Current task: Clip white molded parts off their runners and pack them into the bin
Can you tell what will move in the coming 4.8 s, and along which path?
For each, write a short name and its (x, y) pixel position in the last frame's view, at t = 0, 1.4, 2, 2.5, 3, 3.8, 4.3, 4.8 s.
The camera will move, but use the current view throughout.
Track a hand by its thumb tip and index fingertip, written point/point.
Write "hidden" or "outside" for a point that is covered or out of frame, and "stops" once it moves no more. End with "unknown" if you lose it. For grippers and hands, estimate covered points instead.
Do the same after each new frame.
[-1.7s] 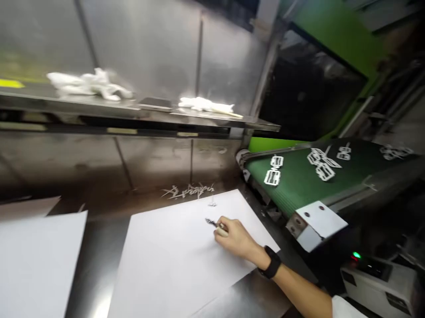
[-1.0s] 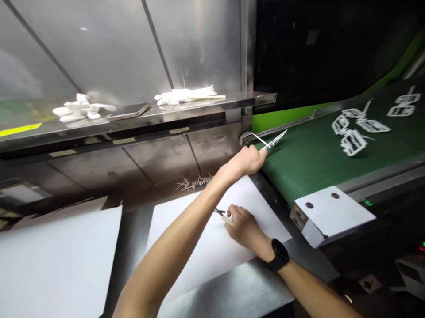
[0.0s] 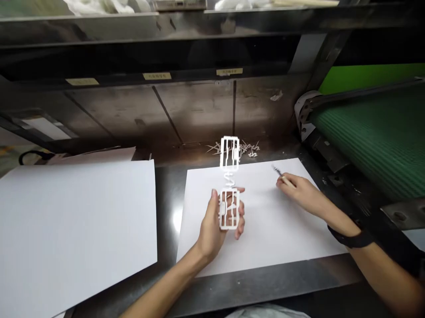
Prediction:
flush cutters with cream handles: (282, 176) (279, 183) (284, 179) (287, 175) (291, 176) (294, 190) (288, 174) (292, 174)
white molded plastic frame: (229, 209) (247, 210) (252, 216) (250, 212) (245, 212) (248, 213) (246, 212) (239, 208)
white molded plastic frame: (230, 154) (238, 160) (265, 169) (265, 167) (253, 165) (250, 168) (252, 168) (249, 163)
white S-shaped plastic runner: (229, 179) (241, 183) (258, 191) (259, 189) (250, 186) (250, 187) (250, 186) (245, 184)
left hand: (220, 191)/(244, 193) (236, 195)/(258, 192) (267, 209)/(259, 206) (260, 203)/(265, 198) (242, 190)/(258, 195) (245, 193)/(259, 196) (241, 193)/(262, 195) (235, 187)/(256, 194)
right hand: (278, 183)/(281, 190) (266, 189)/(272, 204) (270, 187)/(269, 195) (272, 181)/(273, 189) (273, 182)/(272, 188) (272, 188)/(271, 188) (275, 181)/(271, 184) (279, 178)/(280, 190)

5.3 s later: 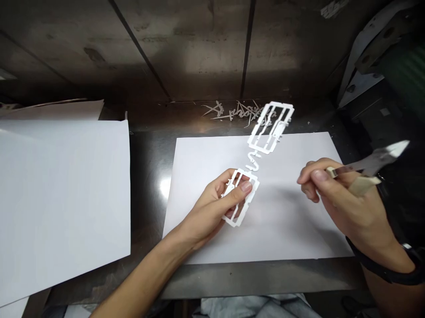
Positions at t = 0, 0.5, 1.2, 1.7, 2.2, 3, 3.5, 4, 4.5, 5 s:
flush cutters with cream handles: (365, 168) (290, 192) (280, 202) (280, 206) (280, 208) (278, 211) (278, 203) (285, 186) (273, 186) (238, 168)
white molded plastic frame: (240, 197) (235, 188) (242, 196) (243, 201) (243, 202) (241, 202) (237, 195) (238, 207) (170, 184) (181, 181)
white molded plastic frame: (271, 127) (268, 123) (300, 151) (300, 159) (299, 162) (297, 167) (217, 160) stops
white S-shaped plastic runner: (253, 161) (249, 162) (264, 180) (266, 185) (265, 187) (264, 190) (245, 184) (228, 178) stops
left hand: (258, 183)/(252, 188) (256, 186)/(251, 185) (259, 196)/(255, 209) (261, 200)/(256, 216) (259, 202)/(256, 218) (257, 204)/(253, 217) (255, 199)/(252, 207) (257, 214)/(264, 208) (184, 165)/(179, 159) (123, 152)/(185, 140)
right hand: (310, 172)/(300, 184) (273, 196)/(289, 205) (270, 211)/(279, 220) (268, 222)/(287, 231) (269, 223)/(288, 232) (266, 226)/(284, 234) (266, 208)/(291, 221) (270, 190)/(291, 204) (265, 189)/(260, 189) (224, 176)/(227, 173)

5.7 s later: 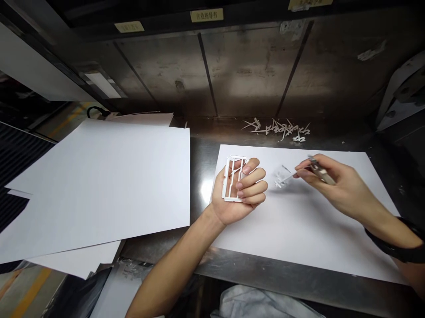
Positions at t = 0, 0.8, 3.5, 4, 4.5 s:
flush cutters with cream handles: (320, 170) (346, 172) hidden (330, 209) (330, 211)
white molded plastic frame: (236, 179) (269, 186) (266, 176) (278, 195) (279, 200)
white molded plastic frame: (282, 175) (309, 206) (285, 204) (291, 198) (286, 205)
white S-shaped plastic runner: (284, 181) (330, 178) (315, 186) (320, 192) (328, 202)
left hand: (248, 158)/(241, 175) (286, 182)/(287, 178) (284, 176)/(286, 189) (302, 204)/(299, 201) (304, 206)/(302, 203)
right hand: (298, 173)/(298, 171) (328, 176)/(333, 183) unknown

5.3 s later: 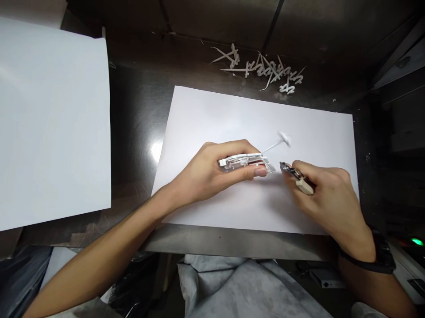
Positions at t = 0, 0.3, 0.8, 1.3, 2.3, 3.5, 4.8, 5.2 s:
flush cutters with cream handles: (296, 177) (309, 163) (341, 179) (311, 177) (320, 143) (292, 166) (373, 164) (344, 141)
white molded plastic frame: (239, 160) (237, 158) (244, 165) (246, 163) (244, 170) (238, 164) (221, 169) (237, 166)
white molded plastic frame: (256, 165) (255, 164) (265, 185) (263, 182) (282, 177) (256, 181) outside (289, 176)
left hand: (266, 177)/(263, 169) (266, 176)/(262, 169) (282, 183)/(279, 187) (282, 176)/(286, 184) (248, 136)/(279, 166) (275, 170)/(268, 171) (221, 127)/(266, 141) (243, 141)/(245, 154)
right hand: (288, 176)/(306, 191) (287, 162)/(297, 176) (286, 185)/(284, 171) (281, 182)/(283, 183) (300, 150)/(298, 168) (269, 171)/(271, 177) (405, 132)/(388, 144) (307, 152)/(312, 165)

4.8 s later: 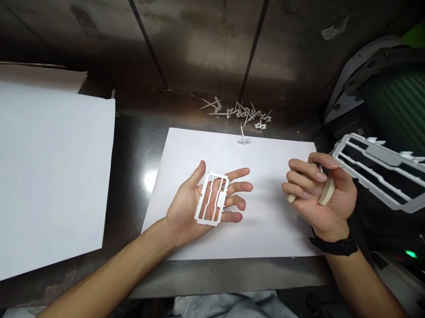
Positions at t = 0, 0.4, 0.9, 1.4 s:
flush cutters with cream handles: (324, 188) (303, 171) (293, 173) (287, 172)
white molded plastic frame: (212, 200) (226, 195) (235, 203) (233, 200)
white molded plastic frame: (381, 172) (269, 201) (265, 202) (260, 202)
left hand: (210, 163)/(247, 173) (230, 173)/(232, 184) (247, 193)/(256, 193) (250, 193)/(256, 190)
right hand: (333, 166)/(332, 172) (280, 180)/(285, 191) (274, 180)/(278, 191) (269, 181)/(273, 191)

